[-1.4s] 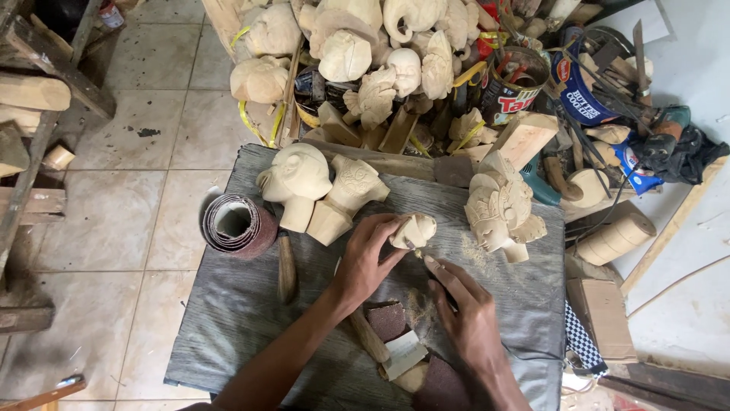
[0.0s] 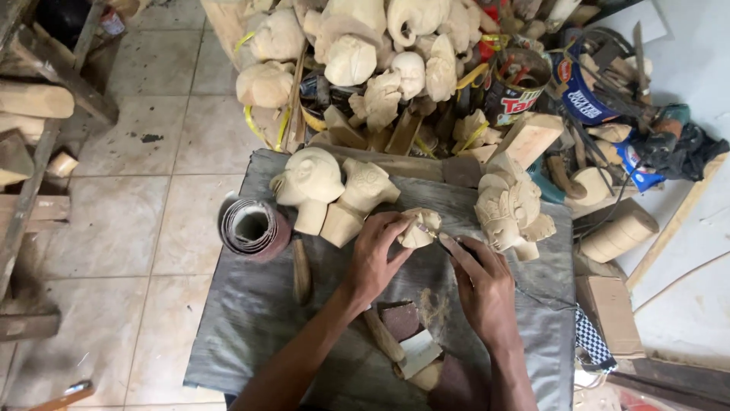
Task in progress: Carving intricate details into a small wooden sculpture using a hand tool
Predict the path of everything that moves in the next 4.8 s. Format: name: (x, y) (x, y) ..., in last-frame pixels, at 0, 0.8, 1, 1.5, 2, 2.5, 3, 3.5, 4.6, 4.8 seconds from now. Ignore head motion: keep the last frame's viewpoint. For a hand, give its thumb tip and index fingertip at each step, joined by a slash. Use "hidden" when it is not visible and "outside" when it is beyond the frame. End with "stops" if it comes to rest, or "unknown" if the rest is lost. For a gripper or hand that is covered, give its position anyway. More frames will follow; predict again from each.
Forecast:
left hand: (413, 247)/(408, 218) (414, 243)/(412, 221) (413, 244)/(412, 222) (415, 245)/(413, 222) (415, 244)/(414, 221) (414, 245)/(416, 223) (414, 248)/(418, 228) (415, 250)/(420, 228) (414, 241)/(405, 212) (414, 244)/(409, 220)
right hand: (455, 261)/(446, 237) (462, 256)/(450, 235) (456, 260)/(445, 239) (446, 265)/(439, 246) (439, 266)/(435, 246) (450, 261)/(445, 242) (445, 268)/(439, 252) (454, 266)/(448, 251) (451, 257)/(449, 239) (448, 259)/(444, 243)

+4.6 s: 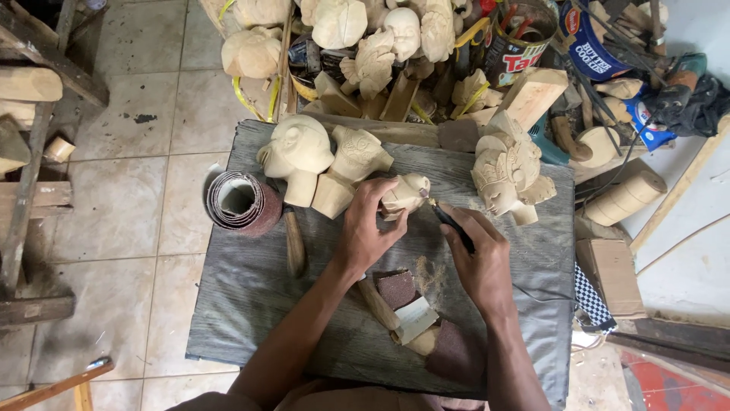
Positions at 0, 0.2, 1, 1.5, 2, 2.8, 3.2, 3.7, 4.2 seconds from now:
black rotary carving tool: (453, 226) (450, 226) (468, 222) (454, 228) stops
left hand: (406, 209)/(395, 179) (406, 212)/(399, 187) (407, 214)/(384, 198) (404, 218)/(398, 184) stops
right hand: (444, 224)/(440, 205) (441, 225)/(436, 209) (458, 220)/(456, 202) (442, 226)/(439, 210) stops

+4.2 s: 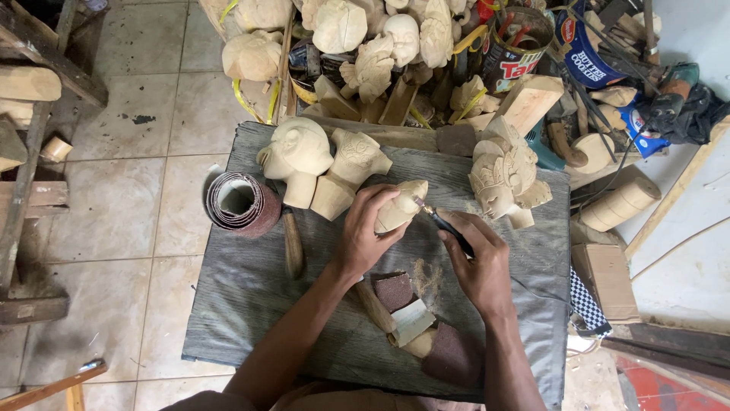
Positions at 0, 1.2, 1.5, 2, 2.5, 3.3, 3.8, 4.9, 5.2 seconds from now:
left hand: (407, 217)/(395, 192) (408, 216)/(397, 191) (408, 217)/(397, 191) (407, 215)/(395, 190) (406, 215)/(395, 190) (404, 217)/(395, 191) (406, 216)/(397, 190) (399, 217)/(380, 177) (403, 224)/(389, 186)
right hand: (440, 229)/(436, 213) (435, 229)/(432, 212) (440, 227)/(437, 212) (435, 232)/(430, 217) (433, 234)/(428, 218) (435, 232)/(430, 216) (436, 230)/(431, 215) (453, 226)/(453, 209) (450, 229)/(450, 215)

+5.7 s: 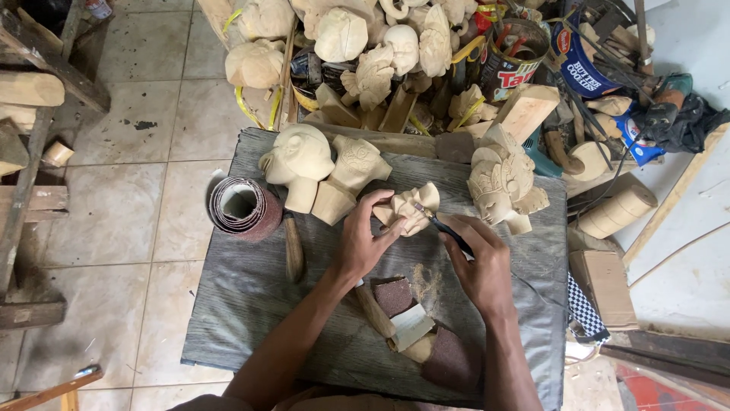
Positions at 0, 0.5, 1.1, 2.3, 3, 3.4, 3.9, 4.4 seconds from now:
left hand: (402, 220)/(387, 190) (403, 216)/(389, 192) (404, 218)/(390, 193) (416, 228)/(401, 193) (419, 232)/(406, 199) (418, 234)/(403, 198) stops
right hand: (442, 230)/(439, 217) (437, 233)/(434, 219) (443, 233)/(437, 216) (434, 235)/(431, 221) (431, 235)/(428, 219) (431, 237)/(427, 221) (435, 241)/(431, 228) (435, 245)/(429, 230)

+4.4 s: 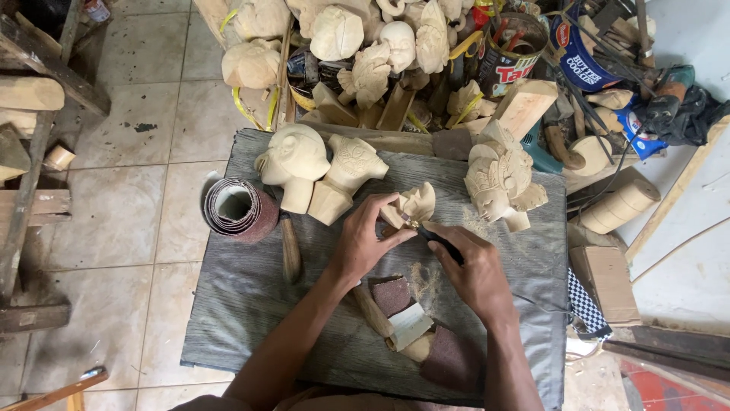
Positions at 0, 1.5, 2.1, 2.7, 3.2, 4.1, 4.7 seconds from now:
black rotary carving tool: (439, 241) (451, 235) (442, 239) (445, 237) (445, 238) (457, 224) (449, 230)
left hand: (413, 233)/(396, 197) (412, 227)/(386, 198) (406, 229)/(390, 211) (410, 223)/(392, 214) (404, 221)/(391, 215) (405, 220)/(400, 202) (409, 229)/(404, 197)
right hand: (432, 245)/(425, 229) (440, 234)/(435, 220) (435, 245)/(429, 231) (436, 237)/(431, 224) (435, 241)/(430, 226) (448, 225)/(447, 205) (439, 230)/(437, 212)

